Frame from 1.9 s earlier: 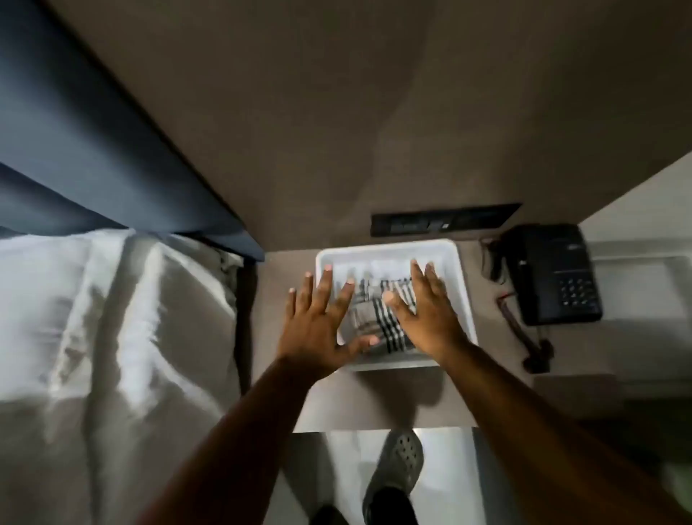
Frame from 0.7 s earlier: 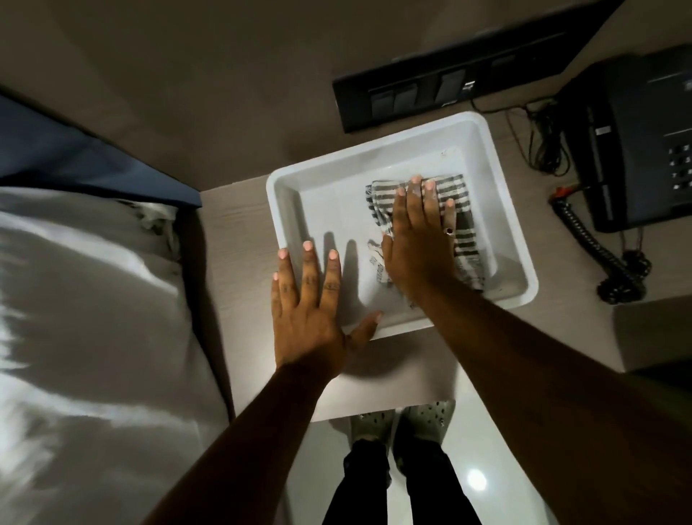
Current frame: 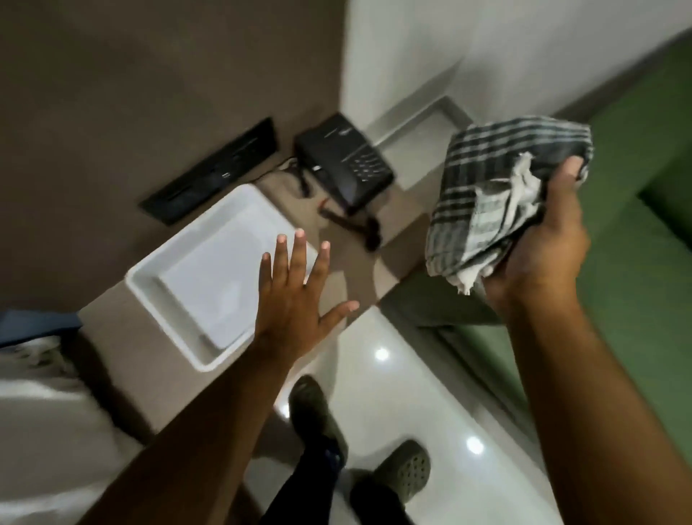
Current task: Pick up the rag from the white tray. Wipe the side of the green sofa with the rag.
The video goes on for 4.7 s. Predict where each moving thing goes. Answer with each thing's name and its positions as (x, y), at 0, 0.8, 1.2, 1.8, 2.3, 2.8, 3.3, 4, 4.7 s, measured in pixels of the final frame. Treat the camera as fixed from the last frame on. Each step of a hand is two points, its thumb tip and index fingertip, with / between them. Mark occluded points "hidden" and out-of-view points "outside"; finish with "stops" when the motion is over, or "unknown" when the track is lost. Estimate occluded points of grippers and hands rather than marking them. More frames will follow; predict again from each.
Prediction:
black and white checked rag: (504, 199) outside outside outside outside outside outside outside outside
left hand: (355, 295)/(321, 246) (614, 490)/(623, 444) outside outside outside outside outside outside outside
right hand: (553, 163)/(504, 155) outside outside outside outside outside outside outside outside

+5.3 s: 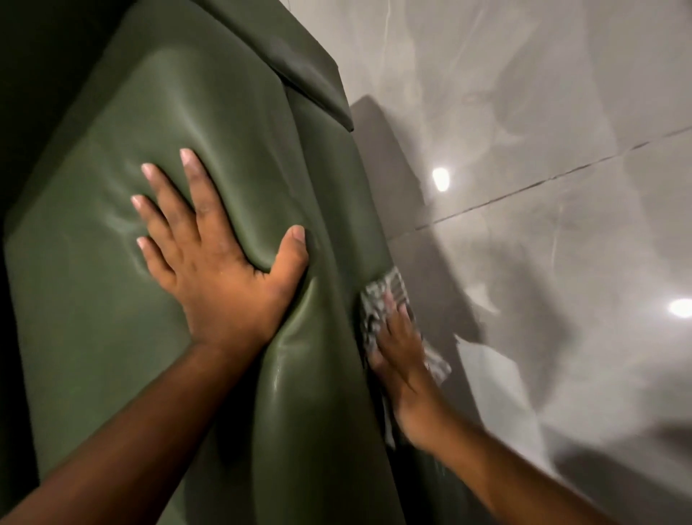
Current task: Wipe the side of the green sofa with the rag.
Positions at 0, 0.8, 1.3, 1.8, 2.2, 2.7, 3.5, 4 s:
black and white checked rag: (396, 340) (388, 296) outside (397, 360) outside (428, 470) outside outside
left hand: (298, 226)/(179, 157) (295, 231)/(181, 156) outside/(219, 457) outside/(240, 465) outside/(240, 471) outside/(247, 462) outside outside
right hand: (365, 350)/(375, 306) (358, 279)/(374, 249) outside (369, 374)/(370, 331) outside (406, 481)/(399, 418) outside outside

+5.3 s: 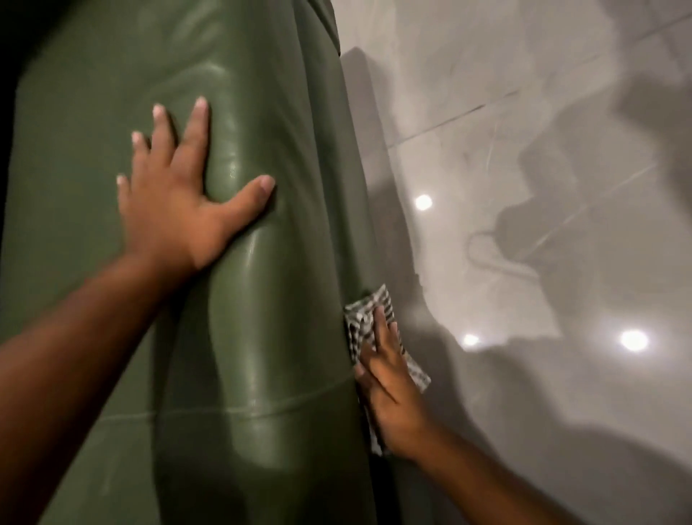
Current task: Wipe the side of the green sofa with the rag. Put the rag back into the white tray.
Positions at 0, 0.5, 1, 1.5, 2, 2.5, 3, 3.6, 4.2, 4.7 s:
black and white checked rag: (378, 349) (358, 238) (364, 179) (333, 119) (320, 37) (375, 117) outside hidden hidden hidden
left hand: (267, 174)/(193, 96) (280, 159)/(211, 78) (284, 145)/(211, 89) (285, 147)/(218, 95) (282, 151)/(222, 102) (287, 173)/(230, 103) outside unknown
right hand: (350, 361)/(354, 320) (332, 246)/(341, 210) (355, 167)/(357, 161) (313, 117)/(313, 98) (293, 12)/(303, 21) (400, 74)/(380, 75) outside unknown

